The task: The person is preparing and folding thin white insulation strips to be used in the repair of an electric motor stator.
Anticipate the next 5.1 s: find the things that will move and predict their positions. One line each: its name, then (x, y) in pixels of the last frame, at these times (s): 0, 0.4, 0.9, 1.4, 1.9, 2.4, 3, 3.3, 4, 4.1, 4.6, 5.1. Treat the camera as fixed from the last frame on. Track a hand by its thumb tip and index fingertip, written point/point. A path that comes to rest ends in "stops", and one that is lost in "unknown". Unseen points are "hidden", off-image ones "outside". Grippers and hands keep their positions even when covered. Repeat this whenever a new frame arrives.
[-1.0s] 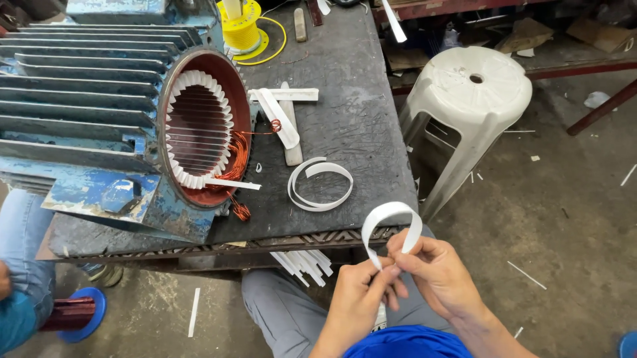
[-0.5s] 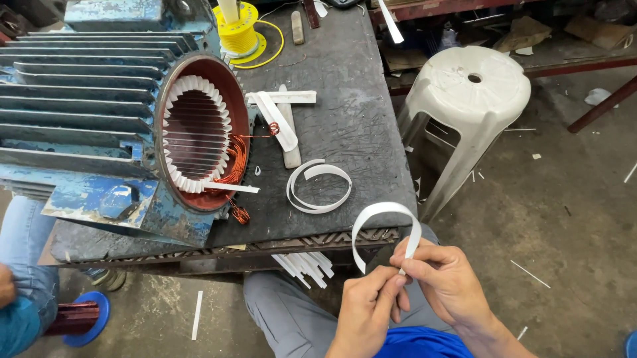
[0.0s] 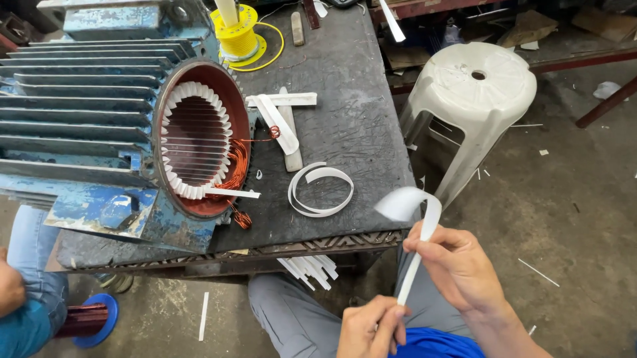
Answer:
white insulation strip: (428, 204) (400, 224) (411, 227) (419, 238) (413, 257) (392, 260) (397, 271) (393, 277) (391, 266) (395, 259) (397, 282) (283, 299)
left hand: (401, 305)/(409, 316) (398, 260)/(406, 279) (405, 269)/(413, 287) (406, 272)/(415, 292) (399, 298)/(413, 301) (395, 265)/(406, 284) (394, 283)/(406, 294) (391, 294)/(402, 311) (391, 274)/(402, 292) (393, 276)/(406, 288) (392, 294)/(400, 308) (254, 276)/(256, 280)
right hand: (418, 244)/(420, 248) (398, 261)/(389, 253) (408, 253)/(394, 256) (412, 254)/(404, 264) (425, 240)/(415, 241) (396, 262)/(385, 252) (403, 253)/(392, 253) (398, 255)/(393, 254) (388, 271)/(379, 268) (393, 268)/(381, 264) (427, 239)/(419, 239) (332, 334)/(320, 301)

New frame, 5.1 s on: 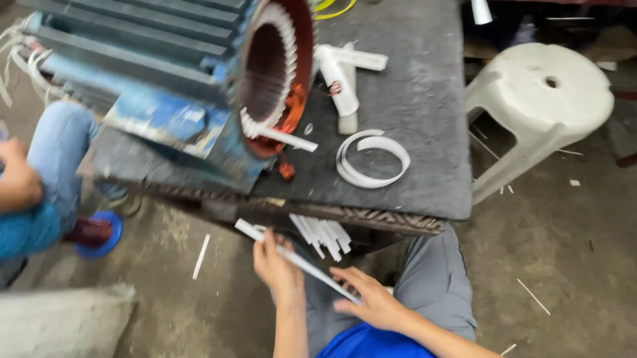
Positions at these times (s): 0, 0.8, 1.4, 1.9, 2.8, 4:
white insulation strip: (372, 159) (372, 159) (371, 163) (373, 164) (508, 141) (320, 277)
left hand: (271, 232)/(273, 236) (290, 244)/(290, 240) (299, 207)/(285, 195) (314, 259)/(310, 249) (381, 261)/(388, 237) (412, 268)/(409, 246)
right hand: (338, 305)/(333, 271) (332, 281)/(331, 279) (389, 185)/(386, 181) (388, 181)/(413, 183) (464, 180)/(463, 184) (409, 268)/(407, 255)

